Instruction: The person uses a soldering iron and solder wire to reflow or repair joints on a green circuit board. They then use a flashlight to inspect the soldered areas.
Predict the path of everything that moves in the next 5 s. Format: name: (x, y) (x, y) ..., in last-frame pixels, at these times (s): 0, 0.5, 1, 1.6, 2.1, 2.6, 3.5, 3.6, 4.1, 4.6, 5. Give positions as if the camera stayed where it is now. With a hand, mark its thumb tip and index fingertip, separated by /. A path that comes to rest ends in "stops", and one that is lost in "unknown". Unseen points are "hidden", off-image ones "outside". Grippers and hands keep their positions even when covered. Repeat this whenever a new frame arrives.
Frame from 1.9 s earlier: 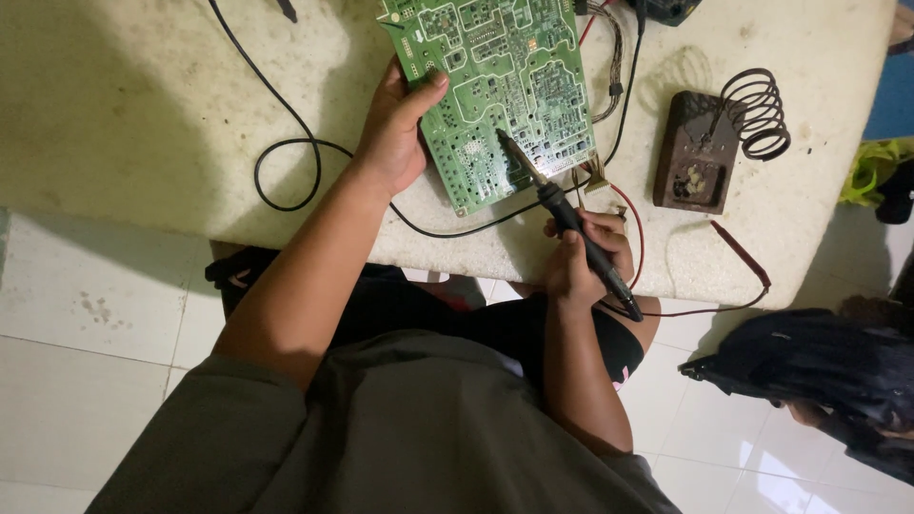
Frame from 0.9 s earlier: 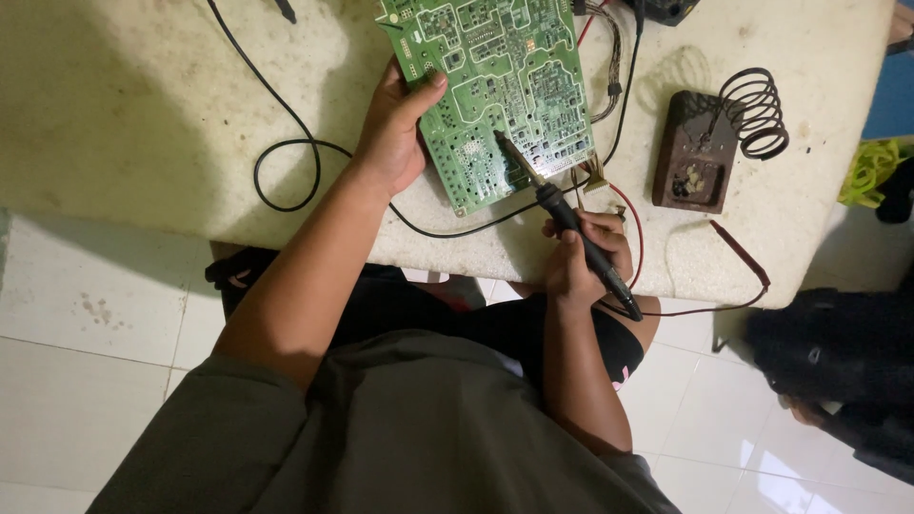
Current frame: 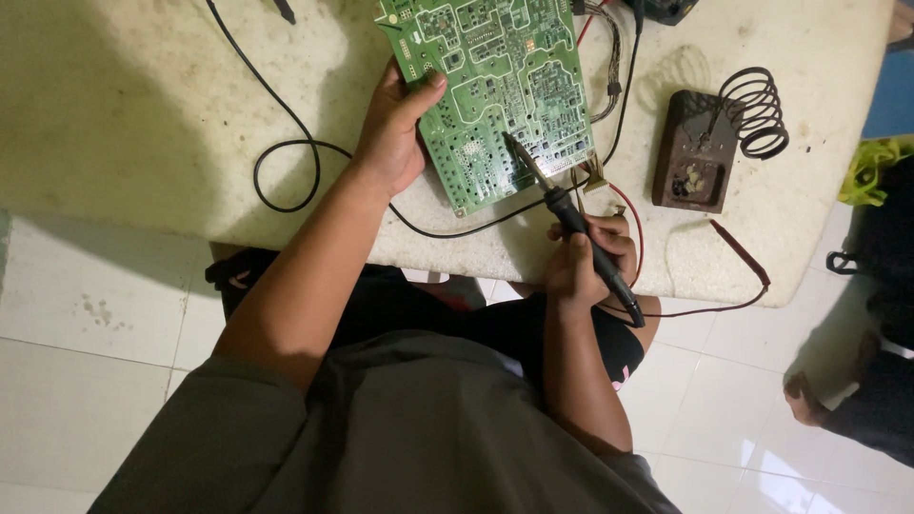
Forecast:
black soldering iron: (574, 226) (571, 223) (571, 222) (570, 220) (570, 221) (580, 212) (567, 209) stops
right hand: (582, 238)/(589, 238) (579, 235)/(586, 236) (578, 235)/(587, 235) (578, 235)/(586, 236) (578, 234)/(585, 235) (589, 232)/(600, 222) (578, 224)/(585, 224) stops

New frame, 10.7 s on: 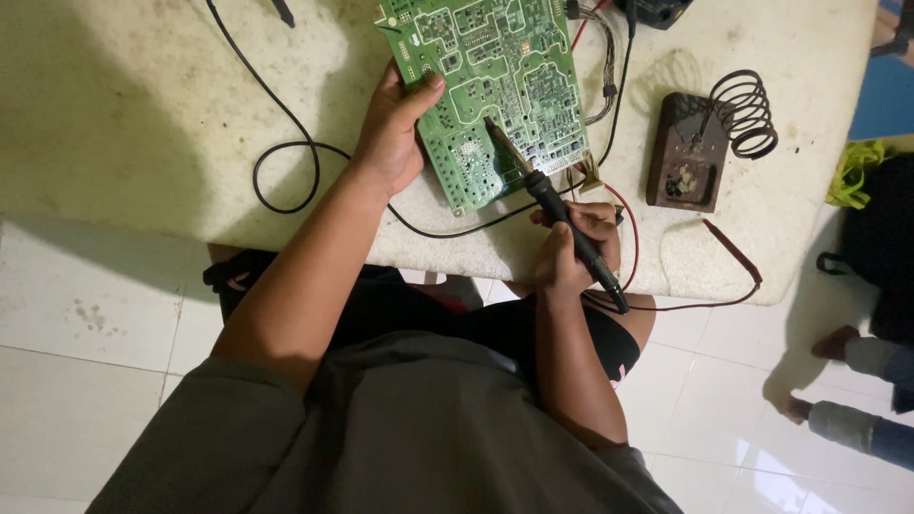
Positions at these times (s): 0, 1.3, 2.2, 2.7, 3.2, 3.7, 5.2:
black soldering iron: (554, 210) (553, 209) (568, 222) (571, 245) (589, 241) stops
right hand: (564, 222)/(569, 226) (563, 222)/(569, 224) (592, 247)/(586, 234) (606, 260)/(596, 251) (594, 255)/(605, 243) (585, 253)/(598, 253) (594, 252)/(597, 247)

